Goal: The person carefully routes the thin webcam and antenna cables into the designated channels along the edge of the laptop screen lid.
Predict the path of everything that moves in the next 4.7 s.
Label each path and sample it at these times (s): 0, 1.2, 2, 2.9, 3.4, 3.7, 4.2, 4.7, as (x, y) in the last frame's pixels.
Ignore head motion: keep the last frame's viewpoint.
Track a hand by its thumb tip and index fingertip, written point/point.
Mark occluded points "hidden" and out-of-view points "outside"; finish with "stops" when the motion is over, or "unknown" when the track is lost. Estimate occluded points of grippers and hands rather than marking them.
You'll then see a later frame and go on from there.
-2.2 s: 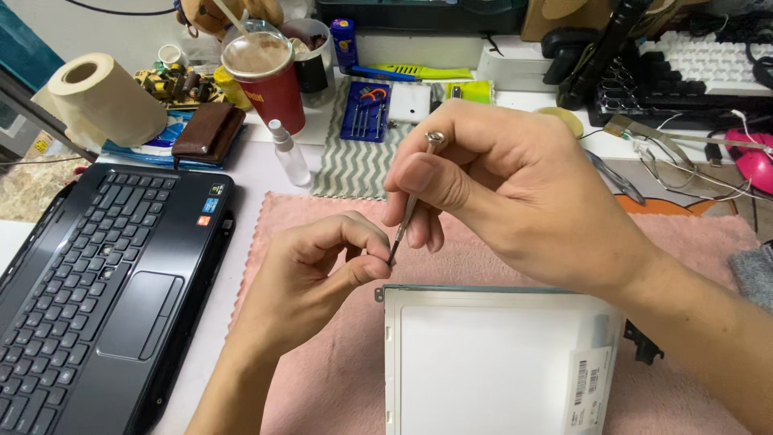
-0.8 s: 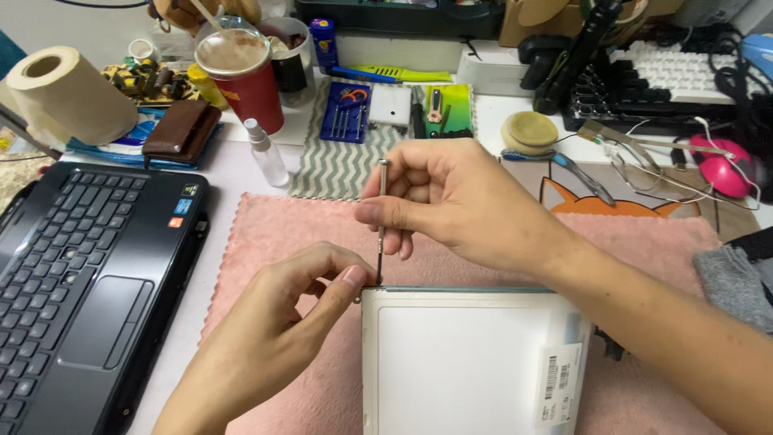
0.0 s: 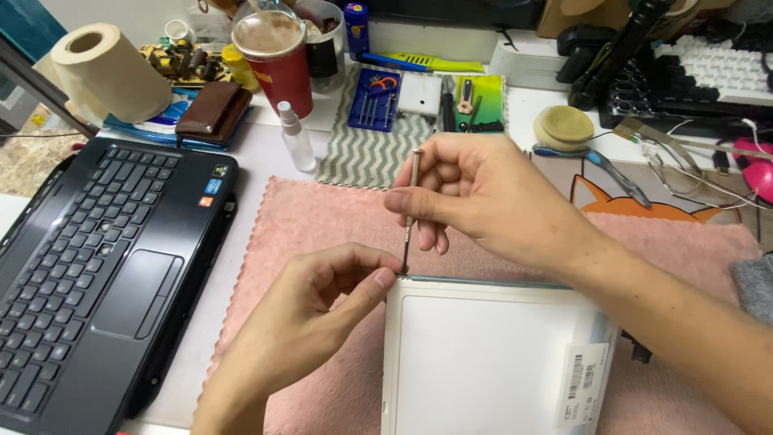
small silver precision screwdriver: (411, 211) (403, 209) (382, 214) (378, 217) (381, 217) (406, 201) (700, 250) (706, 321)
laptop LCD panel with hinges: (498, 360) (503, 367) (472, 357) (472, 360) (473, 363) (483, 379) (500, 405) outside
left hand: (392, 281)/(407, 283) (403, 279)/(413, 282) (399, 303)/(410, 282) (397, 304)/(409, 282) (400, 302)/(404, 289) (392, 303)/(402, 289) (402, 327)/(437, 351) (391, 287)/(411, 308)
right hand: (387, 207)/(401, 200) (383, 194)/(370, 165) (371, 195)/(360, 166) (368, 205)/(353, 169) (375, 221)/(373, 181) (391, 201)/(382, 138) (673, 255)/(669, 242) (649, 358)/(609, 355)

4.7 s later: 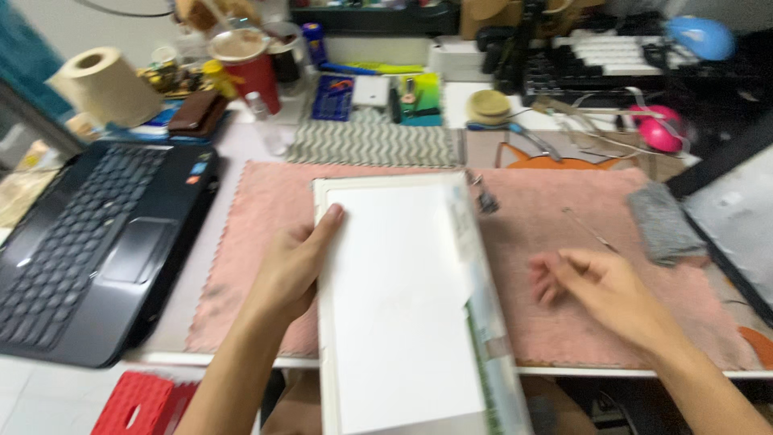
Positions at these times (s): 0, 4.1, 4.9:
laptop LCD panel with hinges: (408, 308) (484, 276) (484, 276)
foil-lined laptop screen lid: (737, 224) (694, 185) (405, 188)
black plastic screen bezel: (719, 169) (681, 185) (528, 267)
left hand: (339, 216)/(359, 239) (376, 232)/(410, 222) (276, 232)/(339, 218)
right hand: (551, 266)/(529, 275) outside (644, 253)/(613, 277)

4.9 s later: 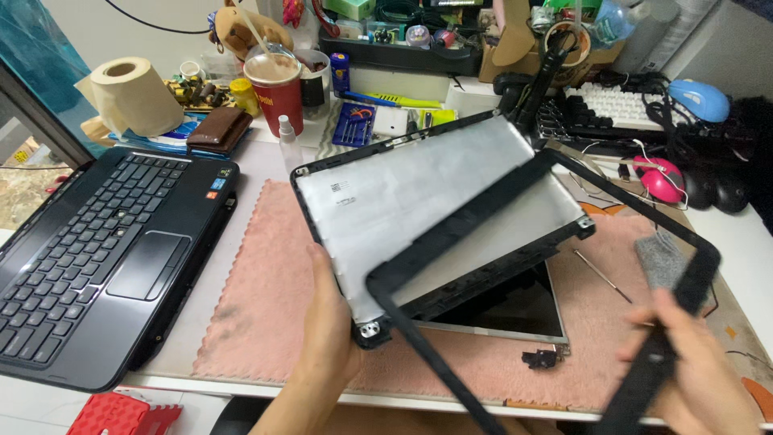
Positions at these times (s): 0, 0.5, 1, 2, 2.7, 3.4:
laptop LCD panel with hinges: (513, 308) (513, 308) (513, 308) (513, 308) (513, 308) (499, 294)
foil-lined laptop screen lid: (435, 217) (431, 231) (435, 217) (404, 198) (370, 224) (361, 240)
black plastic screen bezel: (543, 302) (605, 296) (155, 309) (216, 210) stops
left hand: (314, 253)/(369, 242) (319, 250)/(366, 242) (336, 256)/(341, 249) (251, 206)/(303, 194) (241, 226)/(264, 227) (218, 196)/(221, 179)
right hand: (659, 296)/(627, 318) (724, 312)/(715, 279) (300, 209)/(284, 223) (539, 128)/(525, 136) (589, 297)/(576, 301) (558, 282)/(552, 285)

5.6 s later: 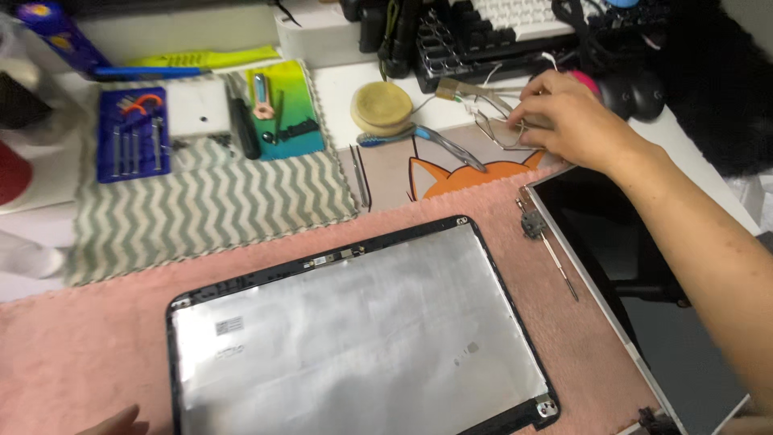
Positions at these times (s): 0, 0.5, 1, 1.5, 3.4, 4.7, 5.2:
flat gray display ribbon cable: (483, 97) (502, 101) (371, 101) (200, 230) (210, 232) stops
black antenna cable: (507, 135) (507, 135) (507, 135) (507, 135) (554, 89) (333, 297) (341, 295)
white antenna cable: (507, 127) (507, 127) (507, 127) (507, 127) (541, 77) (472, 349) (481, 343)
round yellowish container: (382, 109) (382, 109) (382, 109) (382, 109) (382, 109) (382, 109) (391, 124)
right hand: (519, 141)/(511, 133) (559, 62)/(553, 58) (449, 80)/(438, 63) (222, 164)/(215, 157) (581, 98)/(567, 91) (453, 320)/(433, 294) (381, 171)/(379, 120)

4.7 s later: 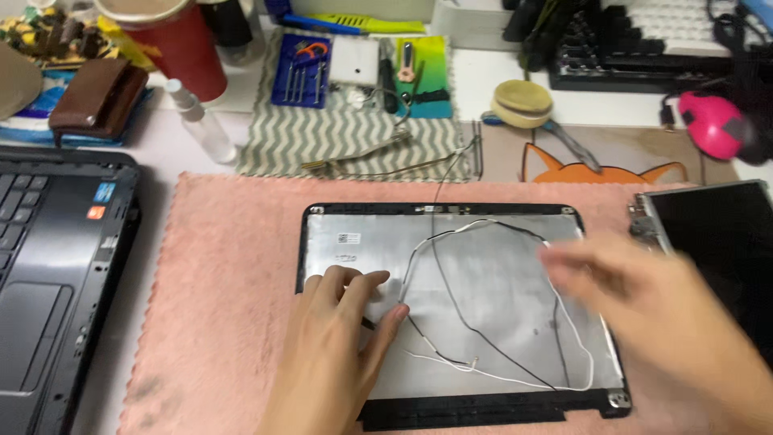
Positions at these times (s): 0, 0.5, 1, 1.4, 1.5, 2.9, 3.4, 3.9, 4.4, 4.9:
black antenna cable: (447, 234) (450, 238) (441, 234) (431, 231) (428, 231) (519, 259) (444, 292) (413, 258) (268, 237) (358, 247)
white antenna cable: (568, 314) (569, 320) (569, 314) (569, 314) (569, 316) (470, 246) (440, 260) (418, 235) (260, 234) (253, 255)
round yellowish container: (522, 104) (522, 105) (522, 156) (515, 156) stops
left hand: (403, 315)/(388, 283) (404, 307)/(397, 303) (395, 301)/(392, 300) (388, 291)/(391, 290) (387, 291)/(392, 278) unknown
right hand: (556, 281)/(539, 257) (505, 143)/(515, 97) (515, 187)/(518, 153) (516, 194)/(521, 150) (524, 235)/(524, 197) (559, 258)/(540, 251) (473, 307)/(457, 308) (522, 269)/(499, 259) (524, 248)/(499, 227) (514, 194)/(500, 179)

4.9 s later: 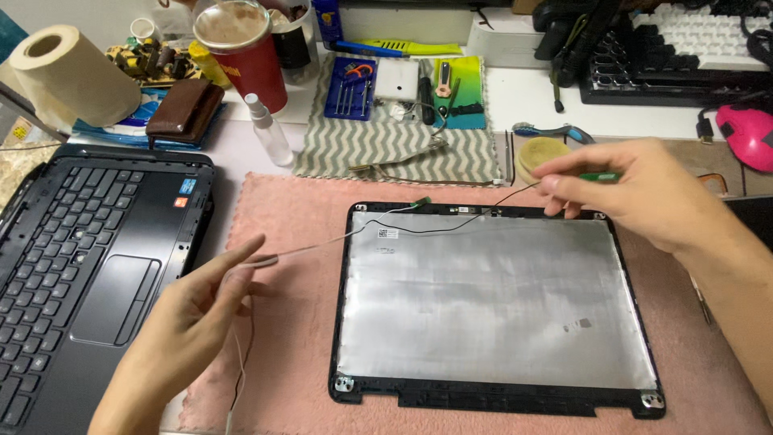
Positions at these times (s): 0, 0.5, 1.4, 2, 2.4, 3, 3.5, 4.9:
black antenna cable: (405, 228) (376, 254) (409, 242) (427, 234) (388, 202) (337, 192) (338, 206) (330, 200)
white antenna cable: (302, 248) (254, 269) (444, 317) (532, 329) stops
left hand: (246, 277)/(266, 246) (228, 294)/(303, 287) (412, 434)/outside (415, 263)/(413, 236) (391, 211)/(395, 215) (328, 198)/(335, 200) (328, 206)/(341, 209) (321, 201)/(332, 202)
right hand: (546, 194)/(533, 181) (592, 204)/(565, 186) (555, 230)/(528, 219) (498, 216)/(487, 195) (428, 208)/(419, 194) (396, 198)/(382, 198) (395, 196)/(388, 195) (395, 197)/(391, 193)

